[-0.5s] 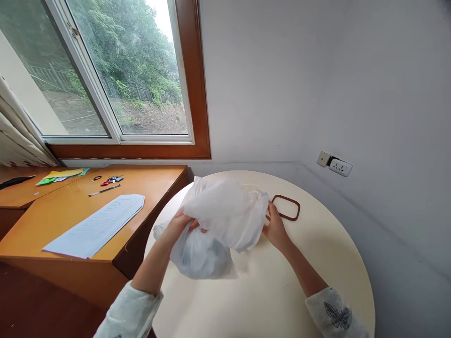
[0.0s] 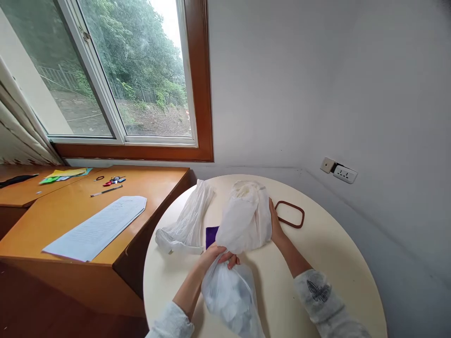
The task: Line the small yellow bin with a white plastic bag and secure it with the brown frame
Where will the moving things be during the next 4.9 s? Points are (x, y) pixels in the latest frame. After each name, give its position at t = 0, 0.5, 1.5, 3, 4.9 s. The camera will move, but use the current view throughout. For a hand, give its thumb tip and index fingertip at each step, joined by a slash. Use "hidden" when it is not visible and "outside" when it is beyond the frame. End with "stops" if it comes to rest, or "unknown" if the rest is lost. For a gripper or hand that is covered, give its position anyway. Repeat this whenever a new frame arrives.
filled white plastic bag: (233, 268) (233, 272) (238, 282) (261, 238) (240, 285)
brown frame: (290, 214) (290, 214) hidden (255, 214) (255, 214)
left hand: (233, 250)/(223, 260) (234, 249)/(227, 258) (244, 260)/(232, 270) (237, 242)/(245, 250) (247, 254)/(257, 263)

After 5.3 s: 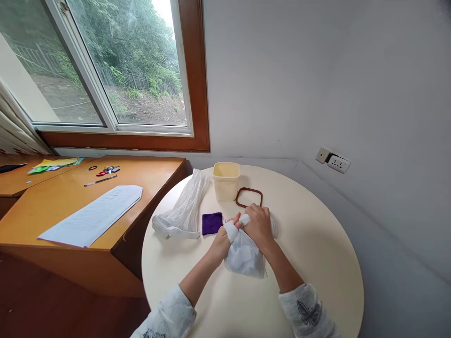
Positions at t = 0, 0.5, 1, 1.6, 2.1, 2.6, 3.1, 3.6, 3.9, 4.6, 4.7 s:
filled white plastic bag: (244, 250) (243, 237) (251, 210) (245, 226) (249, 228) (246, 226) (245, 232) (243, 232) (242, 236) (241, 238) (240, 240)
left hand: (242, 221)/(246, 216) (245, 226)/(242, 226) unknown
right hand: (244, 216)/(245, 219) (252, 214)/(249, 207) (235, 226)/(234, 224) (246, 226)/(249, 229) (255, 218)/(257, 225) (252, 220)/(253, 226) (249, 220)/(250, 225) (248, 219)/(245, 209) (250, 217)/(242, 218) (246, 223)/(242, 221) (246, 223)/(241, 221)

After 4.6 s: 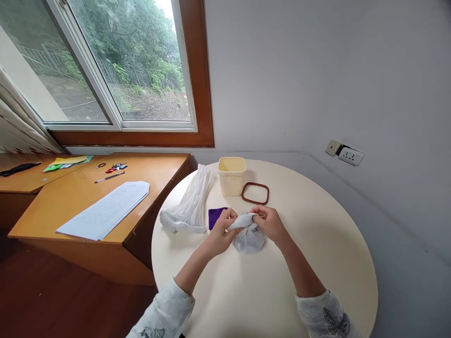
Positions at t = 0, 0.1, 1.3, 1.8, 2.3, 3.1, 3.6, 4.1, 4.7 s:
filled white plastic bag: (248, 234) (247, 235) (254, 235) (259, 230) (256, 230) (253, 219) (259, 216) (268, 223) (263, 227)
left hand: (244, 225)/(238, 236) (242, 224)/(237, 237) (245, 228)/(243, 228) (248, 220)/(247, 221) (247, 217)/(248, 214) (233, 204)/(241, 203) (256, 225)/(253, 206) (261, 234)/(268, 216) (252, 222)/(255, 218)
right hand: (253, 218)/(249, 216) (253, 218)/(248, 216) (260, 218)/(254, 217) (267, 218)/(263, 214) (260, 215)/(254, 212) (265, 217)/(258, 211) (261, 216)/(259, 218) (272, 209)/(267, 208) (270, 216)/(261, 208)

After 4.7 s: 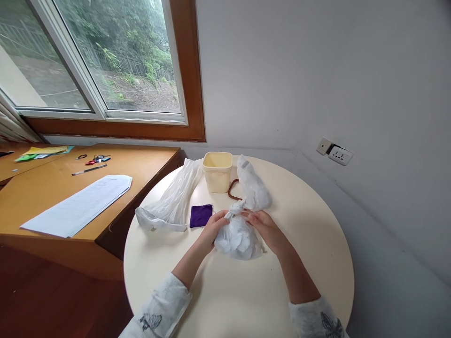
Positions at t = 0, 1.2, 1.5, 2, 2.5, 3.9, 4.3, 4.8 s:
filled white plastic bag: (241, 227) (282, 175) (279, 177) (278, 179) (274, 177) stops
purple cloth pouch: (201, 216) (201, 216) (201, 216) (201, 216) (201, 216) (211, 217) (211, 223) (243, 220)
left hand: (231, 222)/(235, 217) (233, 215)/(235, 212) (234, 216)/(236, 213) (235, 217)/(230, 221) (234, 221)/(227, 223) (206, 216)/(210, 215) (199, 211)/(203, 211) (197, 210)/(201, 209)
right hand: (249, 216)/(242, 207) (274, 179)/(281, 170) (271, 183)/(281, 174) (275, 188)/(283, 181) (274, 191)/(273, 187) (233, 225)/(224, 219) (206, 237)/(203, 223) (241, 233)/(236, 218)

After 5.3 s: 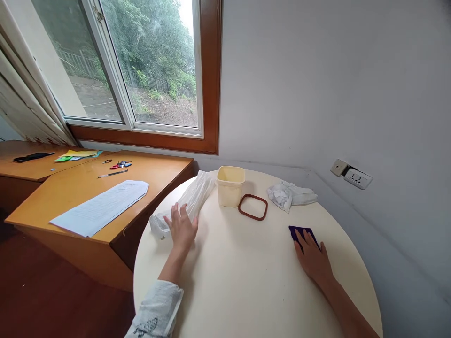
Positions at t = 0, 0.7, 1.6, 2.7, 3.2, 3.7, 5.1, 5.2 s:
small yellow bin: (230, 186) (230, 186) (230, 186) (229, 186) (241, 207) (255, 224) (268, 243) (268, 243)
brown frame: (253, 207) (252, 209) (308, 234) (314, 244) stops
empty white plastic bag: (185, 204) (184, 207) (192, 209) (190, 201) (190, 202) (205, 232) (346, 159) (337, 165)
left hand: (194, 216)/(188, 205) (190, 218)/(177, 208) (190, 220)/(189, 222) (188, 217)/(189, 215) (189, 216)/(189, 216) (204, 213)/(206, 222) (261, 176)/(261, 175) (265, 183)/(264, 181)
right hand: (297, 244)/(298, 231) (255, 226)/(251, 217) (308, 251)/(303, 247) (240, 190)/(240, 182) (255, 213)/(255, 208) (273, 245)/(263, 224) (382, 164)/(395, 154) (372, 165)/(383, 155)

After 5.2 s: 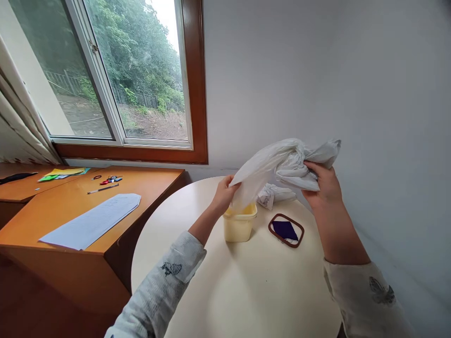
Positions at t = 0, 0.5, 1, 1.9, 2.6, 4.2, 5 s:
empty white plastic bag: (282, 164) (260, 185) (243, 194) (241, 211) (234, 235) (238, 226) (240, 232)
left hand: (241, 183)/(241, 182) (238, 200)/(232, 183) (246, 202)/(240, 185) (196, 198)/(198, 200) (208, 234)/(210, 212) (212, 216)/(209, 215) (241, 222)/(223, 198)
right hand: (302, 163)/(308, 156) (267, 178)/(266, 175) (241, 189)/(235, 190) (289, 203)/(286, 209) (265, 240)/(265, 209) (257, 212)/(259, 215) (245, 221)/(258, 199)

